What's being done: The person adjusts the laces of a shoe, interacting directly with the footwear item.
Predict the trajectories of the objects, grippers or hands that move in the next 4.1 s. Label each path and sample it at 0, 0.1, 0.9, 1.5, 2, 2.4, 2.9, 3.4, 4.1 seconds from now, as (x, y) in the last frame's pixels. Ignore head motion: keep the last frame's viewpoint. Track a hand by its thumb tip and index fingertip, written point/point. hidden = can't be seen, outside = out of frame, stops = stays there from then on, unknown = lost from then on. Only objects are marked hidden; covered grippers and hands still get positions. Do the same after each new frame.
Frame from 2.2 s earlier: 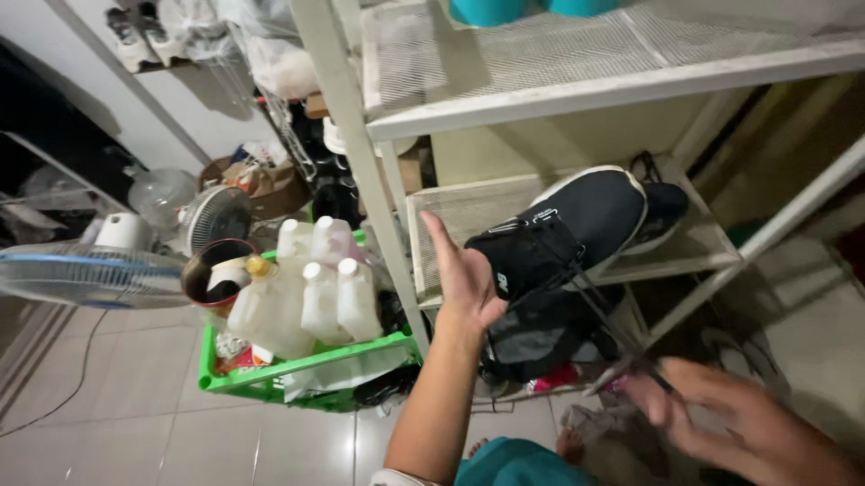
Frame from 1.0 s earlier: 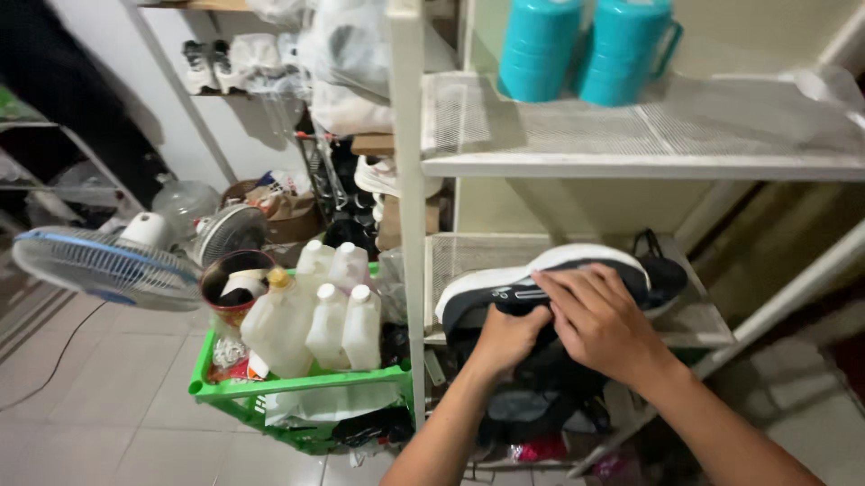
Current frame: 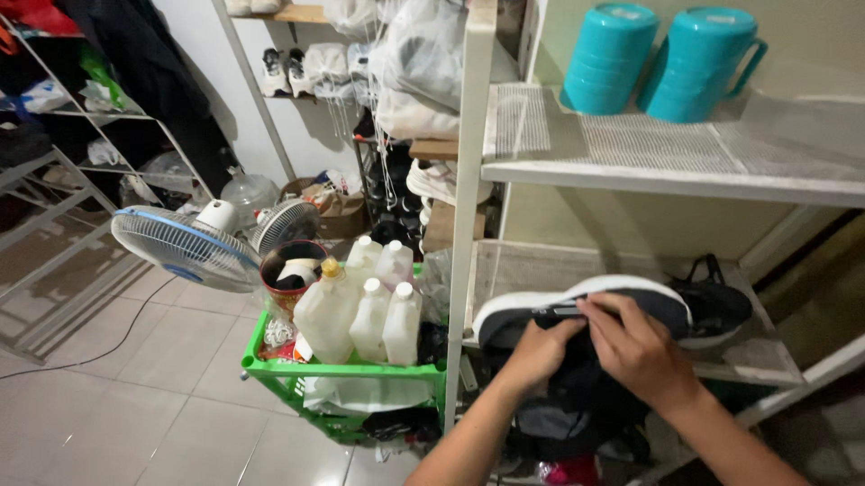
black sneaker with white sole: (574, 311) (571, 309) (559, 326) (567, 320) (577, 300) (581, 293) (581, 290) (584, 296) (585, 302)
black shoelace: (581, 354) (579, 352) (578, 356) (586, 343) (598, 326) (598, 320) (595, 317) (596, 319) (597, 328)
left hand: (585, 328)/(592, 314) (584, 326)/(590, 314) (568, 342)/(571, 336) (578, 327)/(576, 320) (582, 326)/(581, 320) (591, 308)/(586, 301) (592, 296)/(589, 292) (602, 309)/(600, 308) (588, 343)/(584, 323)
right hand: (597, 326)/(582, 307) (596, 327)/(582, 308) (584, 331)/(569, 323) (591, 324)/(575, 315) (597, 299)/(588, 300) (596, 297)/(590, 295) (591, 295)/(587, 291) (591, 303)/(588, 301) (596, 301)/(588, 293)

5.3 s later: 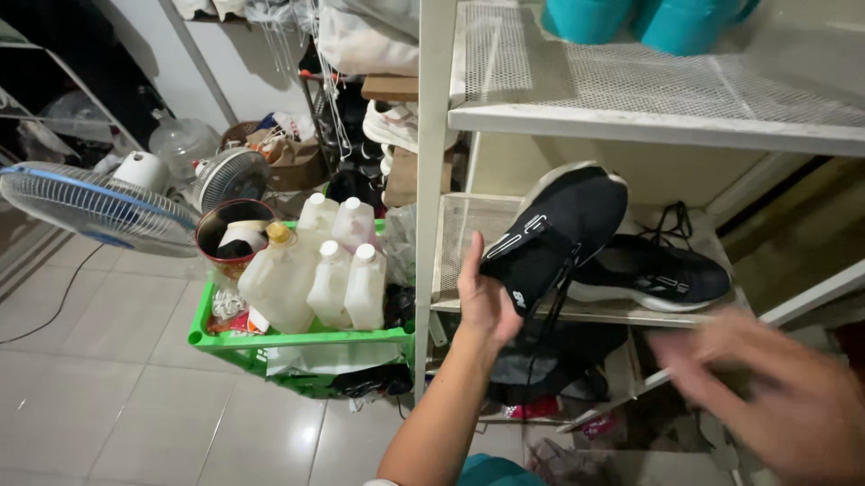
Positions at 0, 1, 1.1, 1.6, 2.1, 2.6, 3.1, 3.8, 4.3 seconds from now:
black sneaker with white sole: (551, 236) (561, 242) (566, 246) (551, 257) (546, 259) (564, 258) (563, 269) (558, 252) (557, 246)
black shoelace: (561, 277) (572, 273) (578, 280) (585, 278) (615, 278) (599, 293) (650, 327) (709, 314) (702, 294)
left hand: (480, 240)/(539, 232) (499, 245)/(544, 236) (508, 248)/(549, 239) (503, 240)/(550, 242) (584, 306)/(569, 321) (562, 288)/(553, 266) (554, 297)/(557, 295) (578, 290)/(562, 254) (581, 281)/(562, 254)
right hand: (677, 372)/(686, 392) (614, 344)/(613, 315) (590, 297)/(597, 270) (590, 290)/(594, 288) (639, 287)/(640, 286) (612, 296)/(612, 296) (684, 392)/(662, 391) (851, 461)/(793, 361) (780, 374)/(778, 357)

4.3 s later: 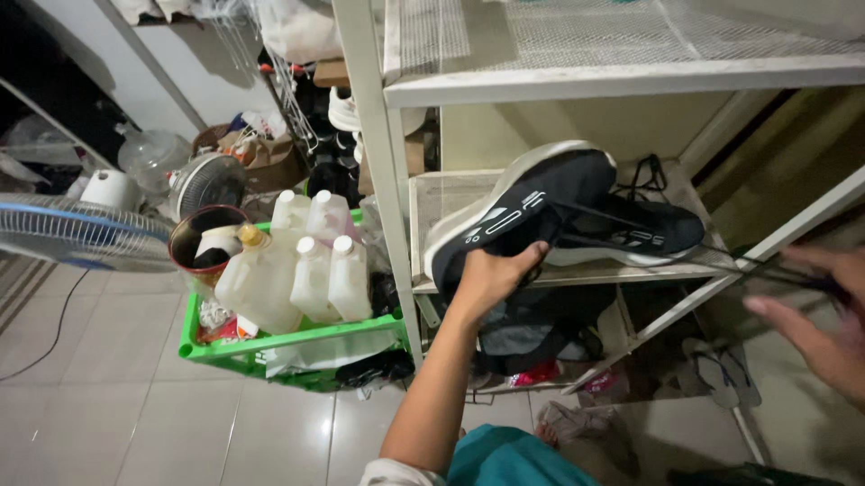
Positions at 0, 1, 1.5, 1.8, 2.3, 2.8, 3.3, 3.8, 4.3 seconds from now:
black sneaker with white sole: (520, 216) (561, 209) (529, 203) (532, 224) (541, 242) (549, 259) (539, 267) (533, 272) (526, 235)
black shoelace: (676, 246) (592, 227) (565, 233) (562, 247) (561, 272) (562, 296) (549, 300) (540, 306) (545, 263)
left hand: (545, 249)/(528, 223) (585, 248)/(558, 217) (557, 247)/(547, 223) (559, 261)/(542, 234) (562, 271)/(549, 241) (562, 299)/(557, 264) (559, 305)/(556, 271) (553, 308)/(547, 278) (541, 258)/(518, 237)
right hand: (755, 314)/(754, 298) (600, 221)/(597, 214) (590, 254)/(574, 222) (585, 279)/(563, 245) (574, 293)/(563, 280) (574, 310)/(574, 304) (566, 319)/(574, 310) (556, 328)/(559, 312) (560, 275)/(554, 272)

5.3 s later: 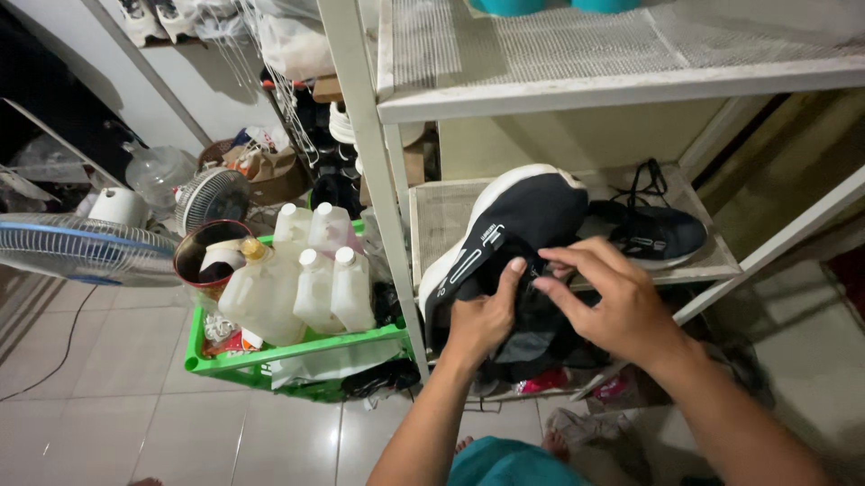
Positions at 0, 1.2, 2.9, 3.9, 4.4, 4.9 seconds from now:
black sneaker with white sole: (503, 246) (495, 247) (518, 256) (527, 263) (517, 262) (519, 232)
black shoelace: (537, 266) (526, 257) (590, 289) (554, 252) (532, 259) (517, 221)
left hand: (519, 270)/(510, 260) (478, 267)/(510, 249) (550, 281)/(533, 290) (545, 268)/(539, 264) (523, 265)/(517, 252) (495, 241)/(489, 229)
right hand: (548, 284)/(544, 262) (526, 278)/(530, 240) (712, 341)/(720, 308) (559, 260)/(553, 253) (537, 283)/(531, 281) (531, 327)/(531, 328)

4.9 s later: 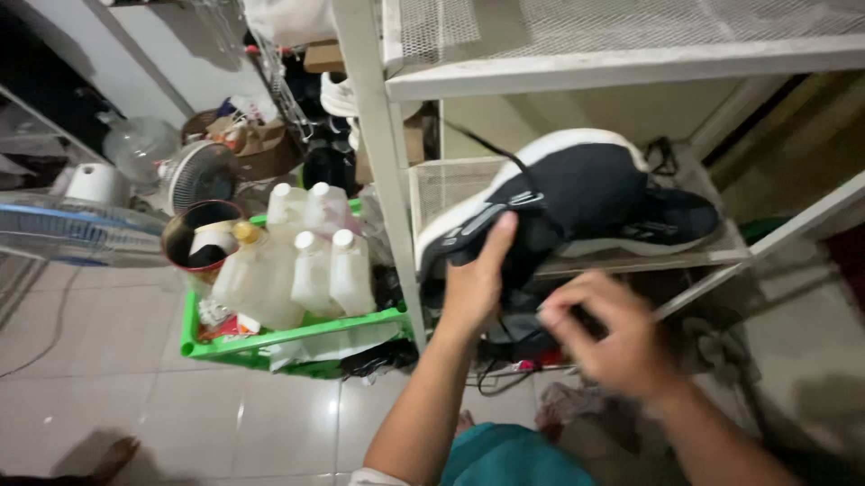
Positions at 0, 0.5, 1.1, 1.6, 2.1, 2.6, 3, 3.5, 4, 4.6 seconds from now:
black sneaker with white sole: (534, 213) (529, 221) (559, 220) (537, 238) (530, 243) (519, 244) stops
black shoelace: (534, 203) (559, 222) (643, 270) (581, 249) (563, 247) (549, 242) (535, 244) (535, 237) (542, 242) (540, 250)
left hand: (508, 224)/(500, 209) (544, 248)/(543, 222) (549, 220)/(551, 209) (578, 260)/(571, 251) (547, 256)/(546, 239) (555, 250)/(542, 245) (537, 242)/(531, 253) (545, 249)/(532, 240) (542, 244)/(529, 235) (539, 244)/(527, 233)
right hand: (549, 316)/(548, 317) (567, 234)/(576, 233) (722, 356)/(732, 374) (582, 245)/(579, 218) (573, 241)/(565, 222) (560, 247)/(549, 229) (543, 247)/(539, 222) (545, 252)/(540, 241) (546, 245)/(550, 245) (544, 240)/(547, 238)

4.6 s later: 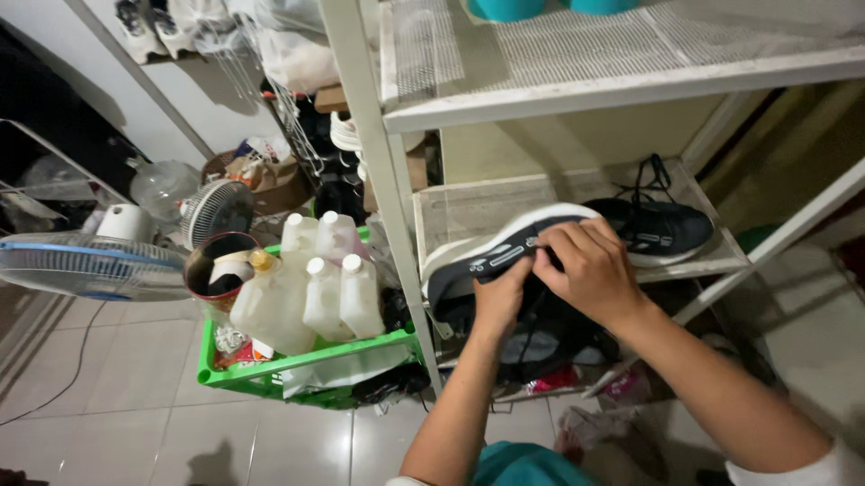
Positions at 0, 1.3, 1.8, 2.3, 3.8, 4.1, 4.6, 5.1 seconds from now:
black sneaker with white sole: (511, 259) (529, 233) (503, 229) (519, 222) (477, 221) (454, 224) (454, 224) (462, 219)
black sneaker with white sole: (649, 232) (649, 232) (649, 232) (649, 232) (649, 232) (643, 218) (639, 231) (609, 211)
black shoelace: (535, 263) (548, 275) (596, 244) (708, 409) (843, 239) (756, 235) (718, 246) (688, 255)
left hand: (536, 259)/(524, 250) (455, 228)/(521, 218) (434, 226)/(500, 211) (498, 243)/(512, 236) (489, 177)/(492, 183) (548, 222)/(532, 192) (565, 235)/(563, 234) (487, 277)/(474, 239)
right hand: (538, 254)/(540, 252) (563, 269)/(577, 257) (673, 276)/(673, 280) (861, 346)/(856, 342) outside (712, 242)/(720, 244) (699, 230)/(710, 232) (657, 166)/(660, 181)

